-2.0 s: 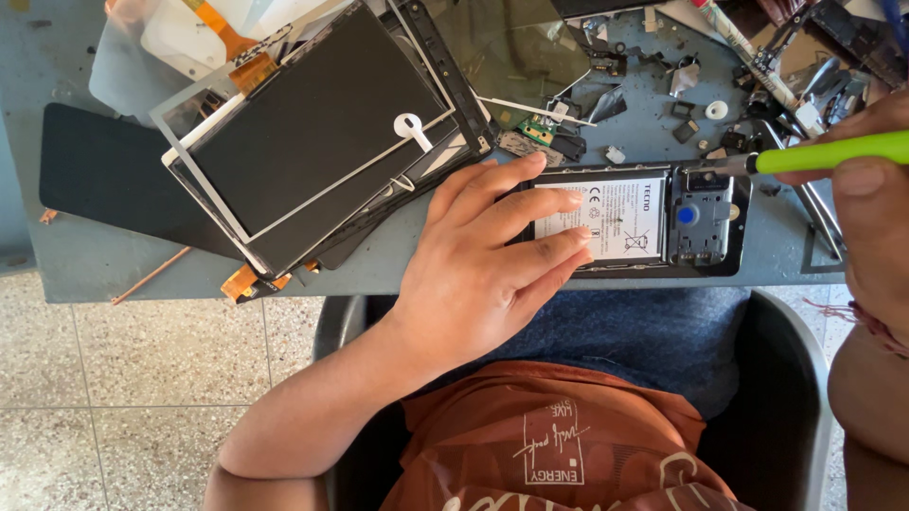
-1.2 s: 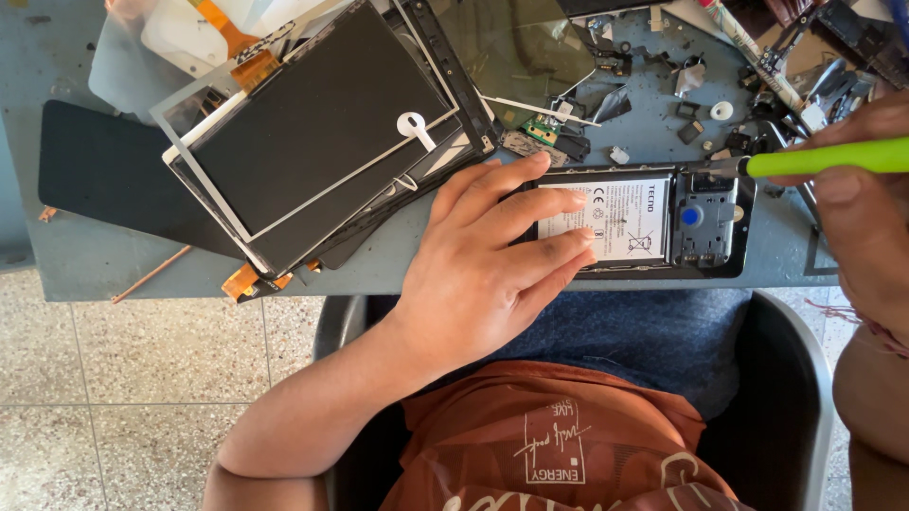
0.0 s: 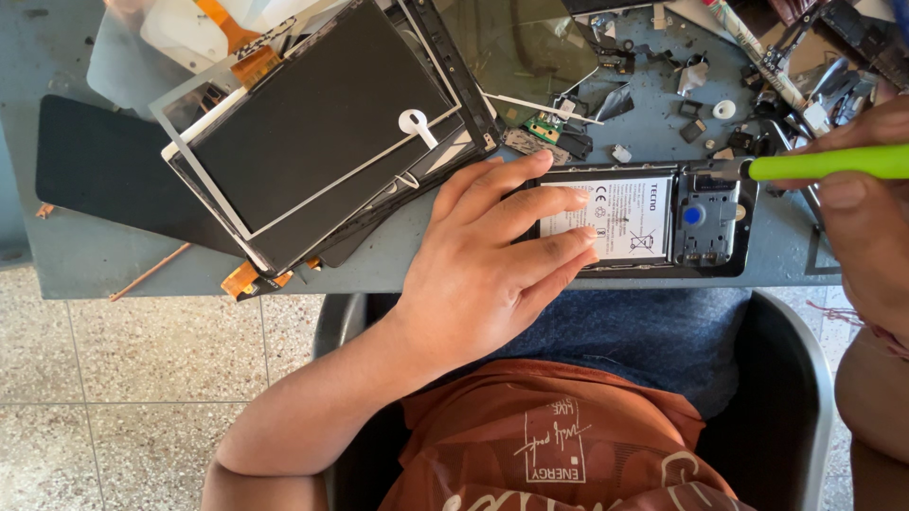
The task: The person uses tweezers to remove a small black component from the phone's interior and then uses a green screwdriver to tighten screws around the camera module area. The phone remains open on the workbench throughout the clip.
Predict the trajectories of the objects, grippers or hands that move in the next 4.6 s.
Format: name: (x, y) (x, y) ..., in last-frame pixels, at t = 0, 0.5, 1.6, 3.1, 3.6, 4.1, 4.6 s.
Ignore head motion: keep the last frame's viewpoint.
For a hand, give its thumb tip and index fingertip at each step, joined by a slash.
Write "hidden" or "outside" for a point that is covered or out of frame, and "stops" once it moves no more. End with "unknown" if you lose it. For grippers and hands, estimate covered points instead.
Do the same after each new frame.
green screwdriver: (821, 163) (820, 162) (819, 170) (811, 140) (814, 150) (823, 174) (744, 270)
right hand: (831, 184)/(849, 151) (832, 180)/(849, 148) (803, 164)/(808, 143) (778, 181)/(809, 120) (772, 185)/(798, 139) (776, 186)/(768, 157) (708, 293)/(779, 251)

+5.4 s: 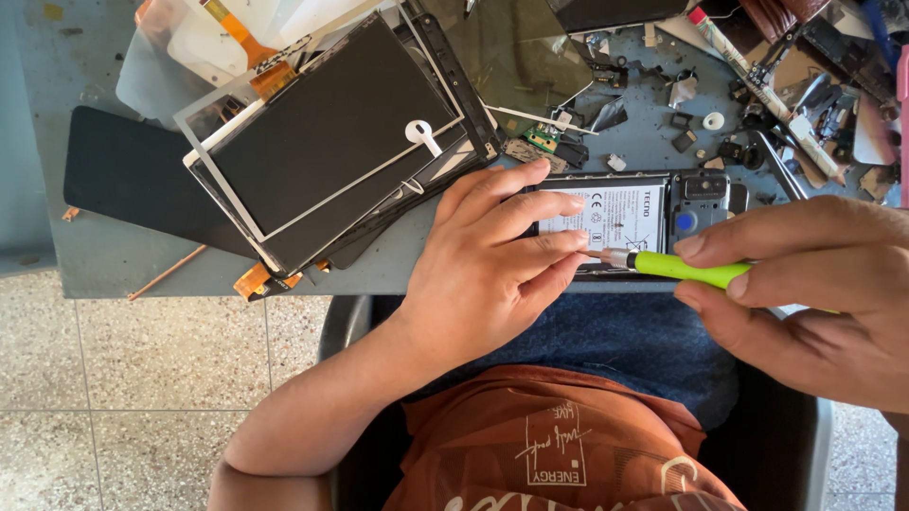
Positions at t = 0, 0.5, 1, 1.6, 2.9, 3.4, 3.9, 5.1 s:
green screwdriver: (713, 274) (740, 276) (829, 224) (810, 226) (800, 197) (789, 208) (762, 239) (722, 267)
left hand: (576, 263)/(575, 250) (578, 262)/(576, 236) (575, 257)/(578, 228) (576, 257)/(579, 230) (576, 256)/(576, 233) (577, 257)/(576, 233) (576, 257)/(576, 239) (582, 271)/(579, 253)
right hand: (694, 301)/(739, 286) (723, 301)/(781, 274) (777, 240)/(786, 221) (754, 228)/(751, 224) (769, 237)/(792, 176) (762, 229)/(780, 175) (745, 262)/(771, 223) (714, 297)/(745, 273)

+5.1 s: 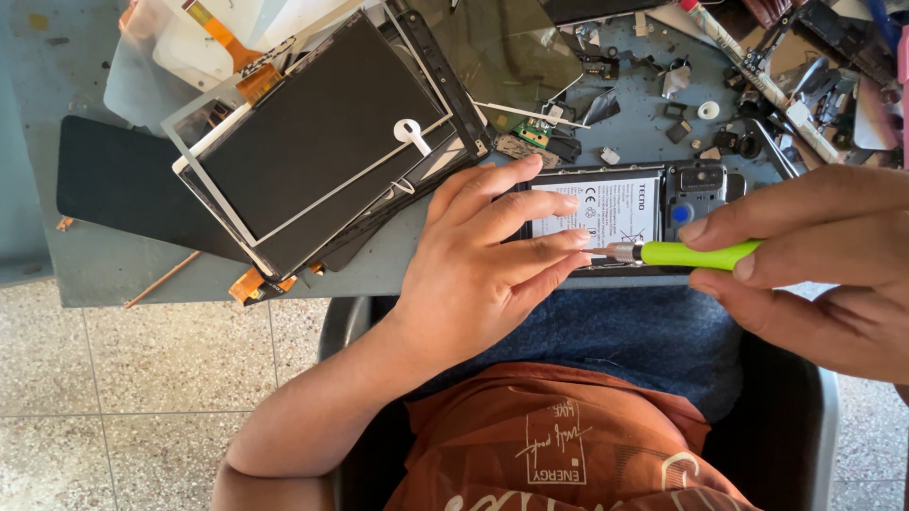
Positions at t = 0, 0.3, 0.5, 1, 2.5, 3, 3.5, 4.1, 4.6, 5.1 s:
green screwdriver: (717, 257) (715, 259) (731, 257) (839, 176) (817, 146) (812, 153) (813, 146) (807, 147) (734, 267) (712, 263)
right hand: (710, 287)/(739, 262) (702, 289)/(728, 273) (750, 286)/(772, 256) (843, 174)/(847, 160) (780, 134)/(770, 123) (755, 154)/(746, 132) (774, 178)/(787, 128) (782, 173)/(802, 124) (737, 285)/(801, 258) (700, 288)/(753, 264)

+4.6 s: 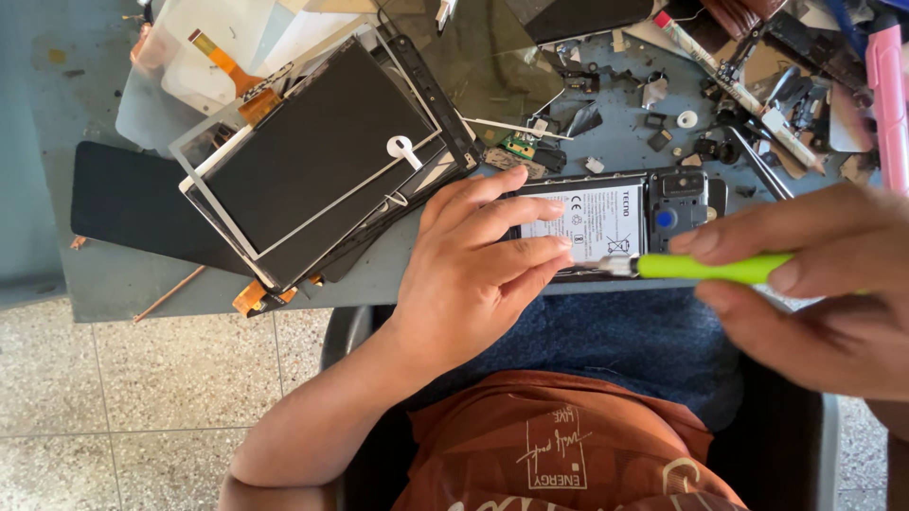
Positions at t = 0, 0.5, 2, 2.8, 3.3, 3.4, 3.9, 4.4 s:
green screwdriver: (717, 268) (695, 265) (788, 221) (784, 223) (781, 219) (776, 217) (777, 205) (778, 201)
left hand: (559, 266)/(557, 251) (558, 266)/(553, 254) (561, 261)/(558, 229) stops
right hand: (721, 286)/(779, 258) (685, 290)/(732, 264) (778, 244)/(822, 220) (762, 247)/(805, 229) (773, 241)/(787, 216) (763, 239)/(777, 204) (743, 231)/(746, 189) (757, 228)/(765, 194)

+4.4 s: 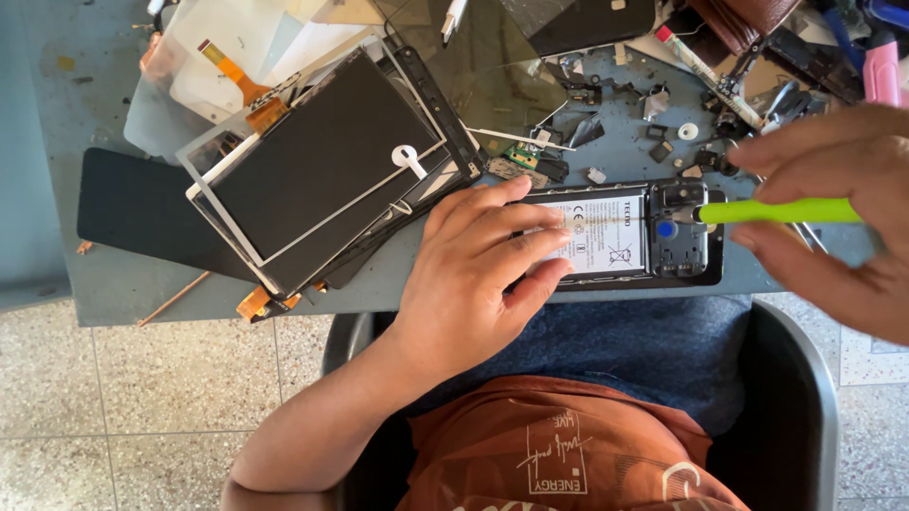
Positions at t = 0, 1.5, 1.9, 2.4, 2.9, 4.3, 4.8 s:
green screwdriver: (777, 212) (774, 213) (774, 218) (770, 218) (771, 211) (770, 205) (830, 188)
right hand: (757, 238)/(764, 205) (747, 244)/(753, 208) (729, 235)/(745, 198) (724, 244)/(744, 191) (738, 235)/(756, 185) (736, 240)/(736, 188) (746, 200)/(753, 176)

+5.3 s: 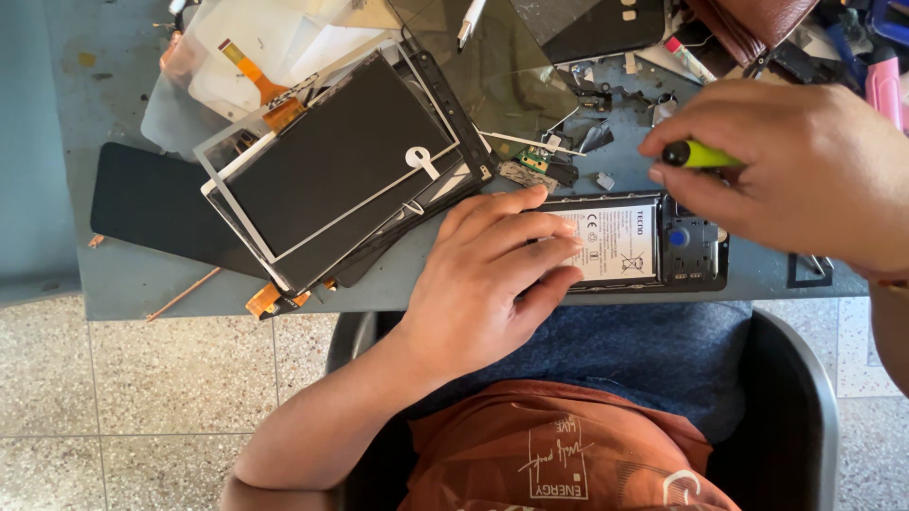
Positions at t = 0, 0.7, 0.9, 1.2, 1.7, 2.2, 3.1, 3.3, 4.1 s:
green screwdriver: (699, 156) (638, 171) (633, 173) (629, 178) (623, 178) (628, 178) (621, 170) (617, 164) (630, 199)
right hand: (657, 177)/(657, 147) (630, 191)/(602, 163) (629, 194)/(597, 164) (623, 195)/(599, 167) (616, 190)/(610, 165) (621, 191)/(609, 160) (619, 188)/(621, 163) (617, 186)/(627, 159) (619, 222)/(621, 189)

